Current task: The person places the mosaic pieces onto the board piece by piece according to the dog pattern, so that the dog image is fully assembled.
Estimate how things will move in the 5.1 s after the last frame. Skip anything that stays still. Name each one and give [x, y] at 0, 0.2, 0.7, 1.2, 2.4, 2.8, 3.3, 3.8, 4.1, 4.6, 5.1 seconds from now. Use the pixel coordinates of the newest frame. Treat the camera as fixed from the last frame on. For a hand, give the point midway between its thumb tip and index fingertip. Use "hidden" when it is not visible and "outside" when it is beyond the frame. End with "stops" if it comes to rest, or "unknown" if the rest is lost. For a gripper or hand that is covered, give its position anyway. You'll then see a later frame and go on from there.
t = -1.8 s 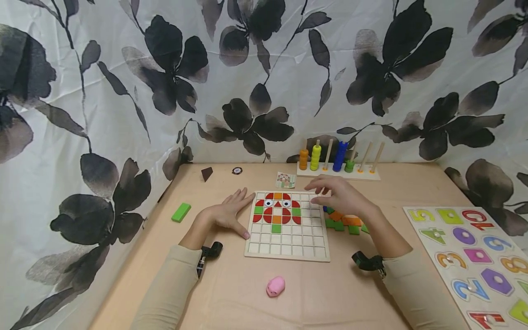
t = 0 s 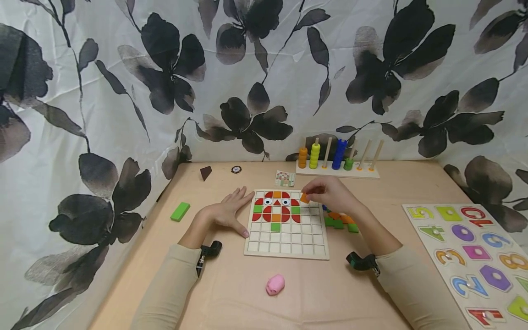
orange square tile: [304, 198] [291, 211] [286, 229] stops
orange square tile: [356, 222] [356, 222] [356, 222] [356, 222] [355, 221] [357, 215] [332, 200] [297, 223] [295, 230] stops
right hand: [304, 196] [290, 210] [283, 227] [282, 230] [353, 223] [355, 217] [332, 199] [295, 223] [293, 231] [292, 232] [309, 202]

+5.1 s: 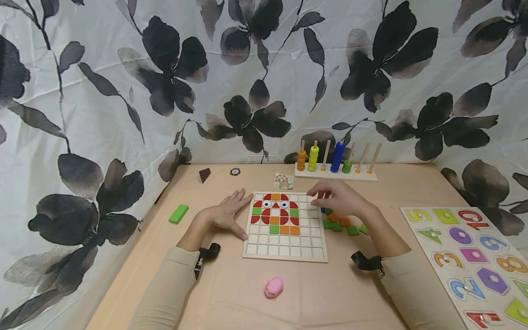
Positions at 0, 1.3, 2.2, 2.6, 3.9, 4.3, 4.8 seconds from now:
dark green quarter-circle tile: [328, 211] [331, 209] [304, 230] stops
blue semicircle tile: [323, 210] [323, 210] hidden hidden [324, 208] [319, 206] [314, 231]
right hand: [308, 201] [331, 208] [303, 233] [301, 234] [322, 208] [319, 209] [312, 233]

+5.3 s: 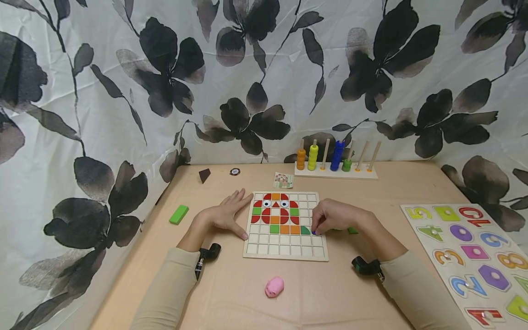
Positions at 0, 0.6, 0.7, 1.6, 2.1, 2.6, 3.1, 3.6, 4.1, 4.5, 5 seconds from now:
green square tile: hidden hidden hidden [364, 227] [360, 223] [350, 214] [294, 218] [273, 236] stops
right hand: [313, 234] [313, 233] [313, 230] [366, 228] [362, 226] [350, 213] [294, 218] [270, 236] [268, 240] [272, 235] [313, 202]

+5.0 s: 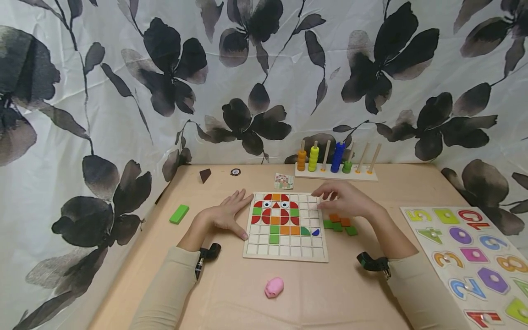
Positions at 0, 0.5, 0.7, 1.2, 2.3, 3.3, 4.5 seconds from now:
orange square tile: [334, 217] [334, 217] [334, 218] [330, 207] [286, 235] [285, 240] [285, 240]
right hand: [314, 203] [330, 219] [331, 220] [329, 206] [283, 236] [279, 241] [344, 224]

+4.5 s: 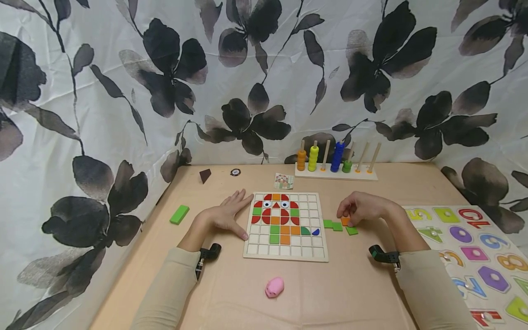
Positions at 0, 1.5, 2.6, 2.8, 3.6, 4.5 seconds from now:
orange square tile: [346, 221] [297, 233] [295, 240] stops
green square tile: [351, 230] hidden hidden hidden [349, 226] [345, 213]
right hand: [345, 224] [297, 232] [291, 240] [292, 235] [346, 226] [345, 215]

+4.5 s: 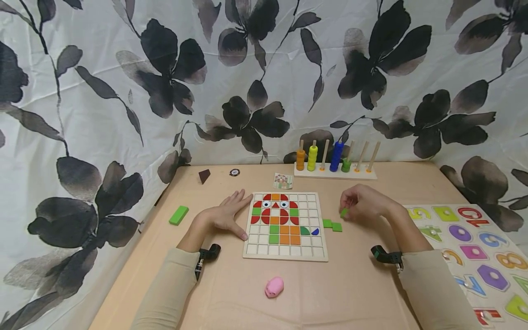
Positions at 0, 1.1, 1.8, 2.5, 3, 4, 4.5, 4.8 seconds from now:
green square tile: [344, 213] [305, 238] stops
green square tile: [328, 224] [328, 224] [328, 224] [328, 224] [329, 221] [276, 234] [272, 250] [273, 250]
right hand: [344, 214] [303, 239] [301, 240] [325, 220] [327, 223] [275, 233] [268, 253] [268, 252]

